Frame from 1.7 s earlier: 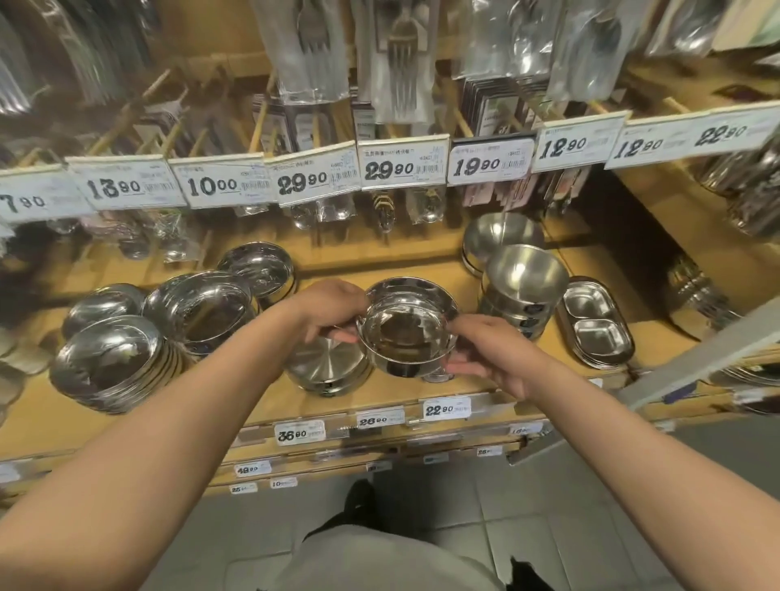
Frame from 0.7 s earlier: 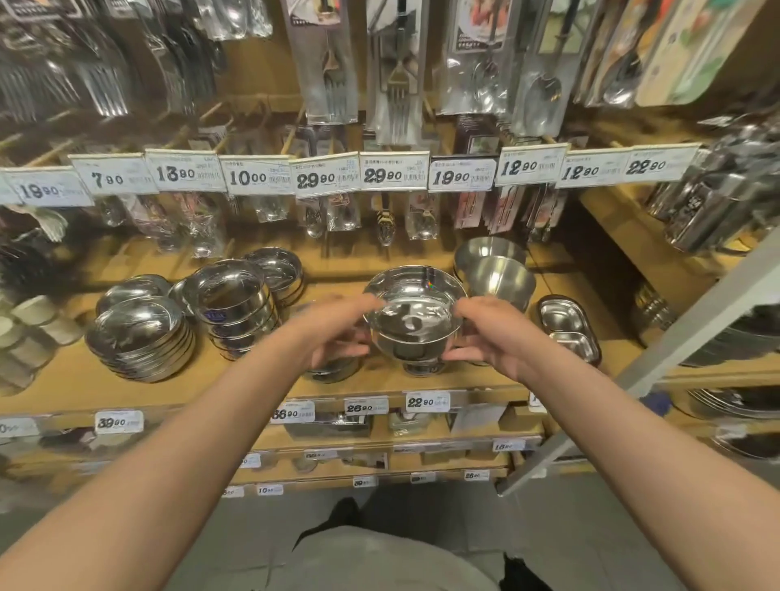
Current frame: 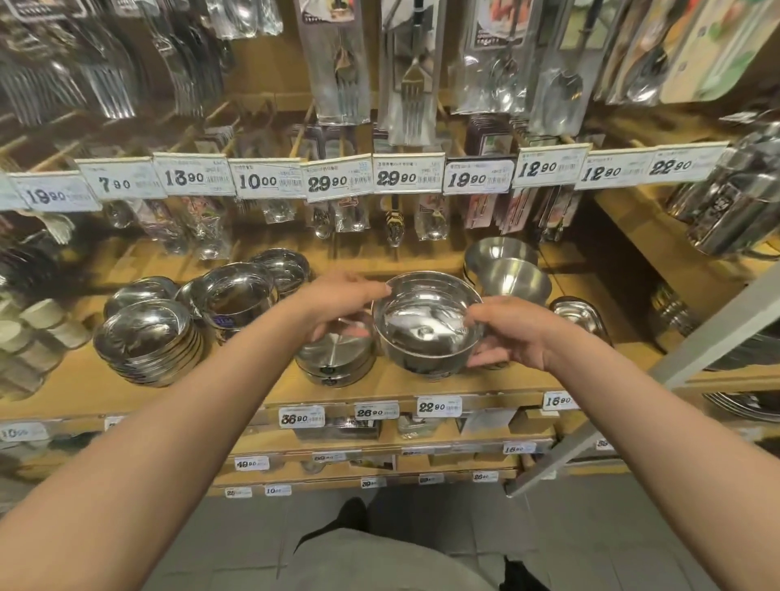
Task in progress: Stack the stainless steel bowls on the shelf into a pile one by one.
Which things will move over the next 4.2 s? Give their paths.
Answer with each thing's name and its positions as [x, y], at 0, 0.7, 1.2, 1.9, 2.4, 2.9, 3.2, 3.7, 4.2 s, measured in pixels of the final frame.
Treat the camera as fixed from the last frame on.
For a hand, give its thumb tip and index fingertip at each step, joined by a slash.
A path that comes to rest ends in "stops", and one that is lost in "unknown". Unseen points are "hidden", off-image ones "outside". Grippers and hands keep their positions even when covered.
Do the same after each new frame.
polished straight-sided steel bowl: [427, 322] [408, 293] [401, 315] [415, 334] [416, 335] [419, 330] stops
left hand: [389, 300]/[385, 304] [372, 308]/[372, 303] [367, 316]/[366, 315] [390, 316]/[383, 319] [396, 350]/[384, 358] [390, 336]/[387, 355] [392, 337]/[384, 355] [394, 346]/[393, 364] [394, 339]/[397, 355]
right hand: [460, 328]/[455, 325] [469, 344]/[468, 352] [436, 369]/[439, 373] [438, 345]/[440, 337] [439, 337]/[445, 333] [441, 348]/[437, 343] [448, 342]/[443, 347] [454, 335]/[445, 321] [453, 339]/[448, 328]

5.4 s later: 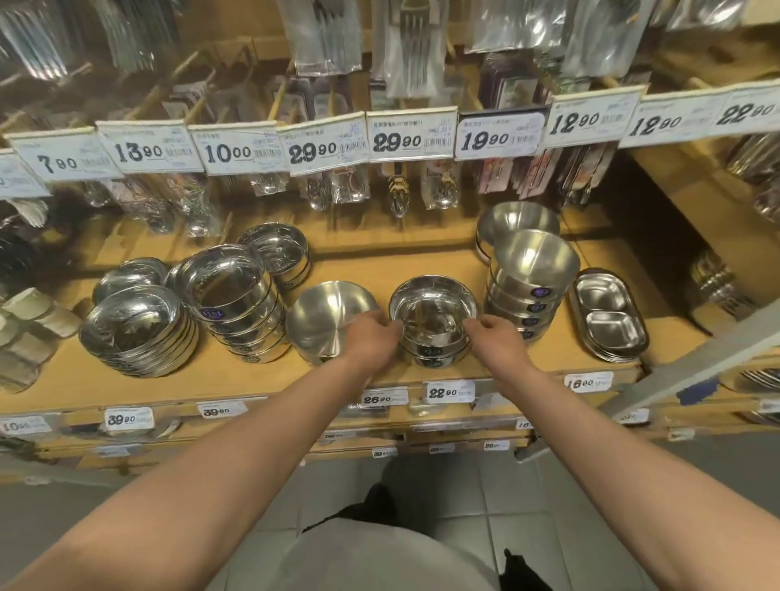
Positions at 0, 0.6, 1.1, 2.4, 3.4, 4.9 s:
wide brushed steel bowl: [516, 224] [516, 224] [516, 224] [526, 231] [632, 256] [639, 324]
rimmed steel bowl with sticker: hidden hidden hidden hidden [517, 233] [404, 273]
left hand: [399, 321]/[395, 318] [392, 328]/[393, 319] [390, 311]/[389, 306] [449, 239]/[453, 233] [498, 247]/[496, 252] [369, 300]/[371, 294]
right hand: [467, 318]/[465, 332] [469, 319]/[463, 323] [479, 319]/[468, 325] [540, 239]/[542, 243] [651, 298]/[643, 302] [664, 359]/[655, 361]

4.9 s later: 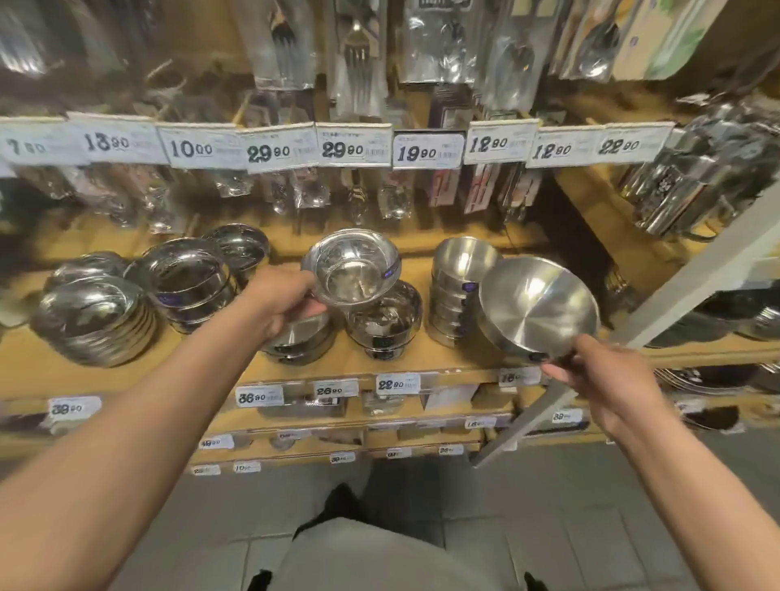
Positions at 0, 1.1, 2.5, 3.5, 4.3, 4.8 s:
wide brushed steel bowl: [537, 310] [385, 302] [285, 303] [282, 304] [272, 306] [272, 306]
rimmed steel bowl with sticker: [351, 268] [236, 302] [76, 289] [108, 288] [337, 279] [378, 273]
left hand: [318, 291]/[320, 287] [202, 323]/[204, 330] [36, 322]/[23, 326] [54, 314]/[66, 314] [304, 246]/[302, 274] [345, 279]/[339, 277]
right hand: [564, 342]/[557, 344] [414, 329]/[408, 331] [316, 314]/[320, 319] [309, 326]/[309, 335] [371, 265]/[369, 263] [409, 288]/[406, 277]

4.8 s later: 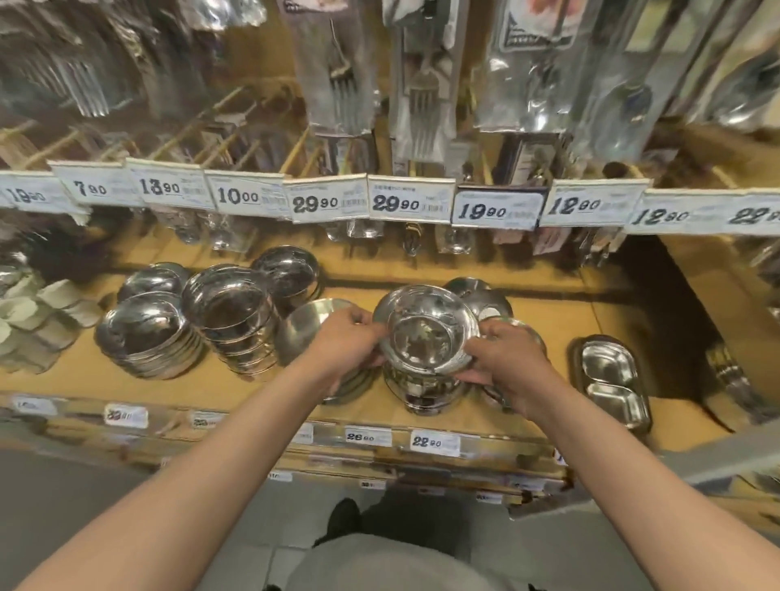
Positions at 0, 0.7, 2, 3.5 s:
rimmed steel bowl with sticker: [425, 329] [117, 275] [130, 318] [76, 327]
left hand: [388, 333]/[381, 330] [53, 273]/[70, 272] [92, 313]/[102, 316] [30, 315]/[42, 323]
right hand: [458, 349]/[456, 335] [168, 286]/[188, 271] [169, 327]/[169, 329] [162, 317]/[157, 323]

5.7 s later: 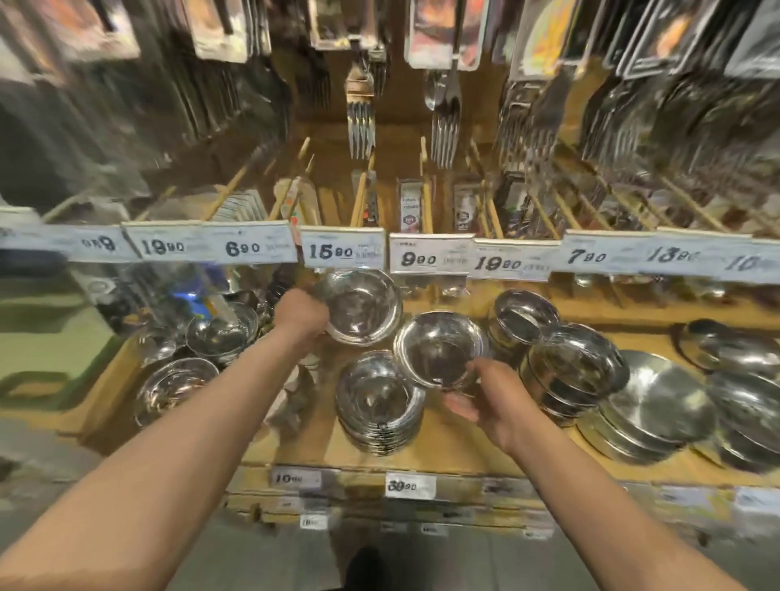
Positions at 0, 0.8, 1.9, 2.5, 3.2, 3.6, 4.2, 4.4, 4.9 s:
rimmed shiny steel bowl: [358, 305] [356, 359] [379, 376] [379, 376] [380, 377] [381, 377] [381, 377] [380, 376] [376, 367]
rimmed shiny steel bowl: [442, 350] [399, 385] hidden hidden hidden hidden hidden hidden hidden
stack of rimmed steel bowls: [380, 412] [380, 412] [380, 412] [380, 412] [380, 412] [380, 412] [380, 412] [380, 412] [377, 393]
left hand: [319, 306]/[316, 296] [313, 360]/[309, 352] [340, 370]/[339, 373] [337, 387]/[342, 388] [335, 388]/[339, 382] [336, 383]/[339, 369] [344, 371]/[334, 367] [328, 361]/[344, 382] [330, 362]/[350, 375]
right hand: [463, 370]/[458, 364] [409, 393]/[428, 386] [424, 369]/[423, 362] [424, 375]/[415, 371] [416, 376]/[413, 376] [418, 372]/[411, 368] [419, 367]/[412, 365] [424, 363]/[409, 368] [411, 356]/[397, 365]

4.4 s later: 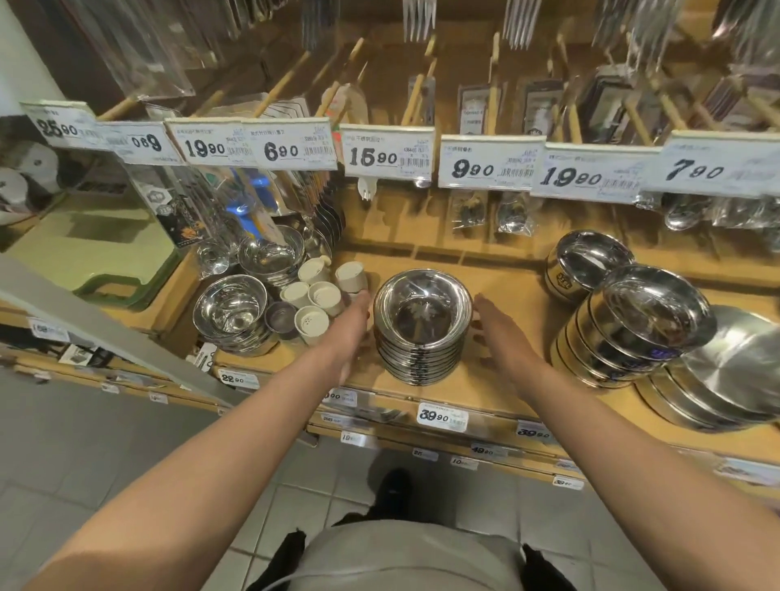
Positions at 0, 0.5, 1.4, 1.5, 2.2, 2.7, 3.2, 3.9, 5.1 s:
wide brushed steel bowl: [736, 363] [736, 363] [736, 363] [736, 363] [736, 363] [736, 363] [736, 363] [718, 352] [665, 351]
rimmed shiny steel bowl: [422, 310] [419, 300] [413, 295] stops
stack of rimmed steel bowls: [420, 340] [417, 324] [412, 316] stops
tall stack of polished steel bowls: [631, 325] [631, 325] [631, 325] [631, 325] [620, 325] [540, 324] [529, 325] stops
stack of wide brushed steel bowls: [714, 379] [714, 379] [714, 379] [714, 379] [714, 379] [714, 379] [714, 379] [701, 370] [668, 369]
left hand: [370, 288]/[386, 313] [373, 291]/[392, 307] [513, 352]/[535, 372] [544, 332]/[558, 349] [568, 306]/[579, 329] [502, 313]/[517, 331] [488, 360]/[502, 378] [667, 343]/[681, 343] [616, 389]/[622, 399]
right hand: [469, 300]/[453, 305] [456, 291]/[441, 300] [666, 389]/[634, 390] [680, 373]/[640, 366] [652, 351]/[612, 342] [576, 347]/[546, 345] [617, 397]/[597, 395] [778, 381]/[741, 373] [779, 413]/[740, 409]

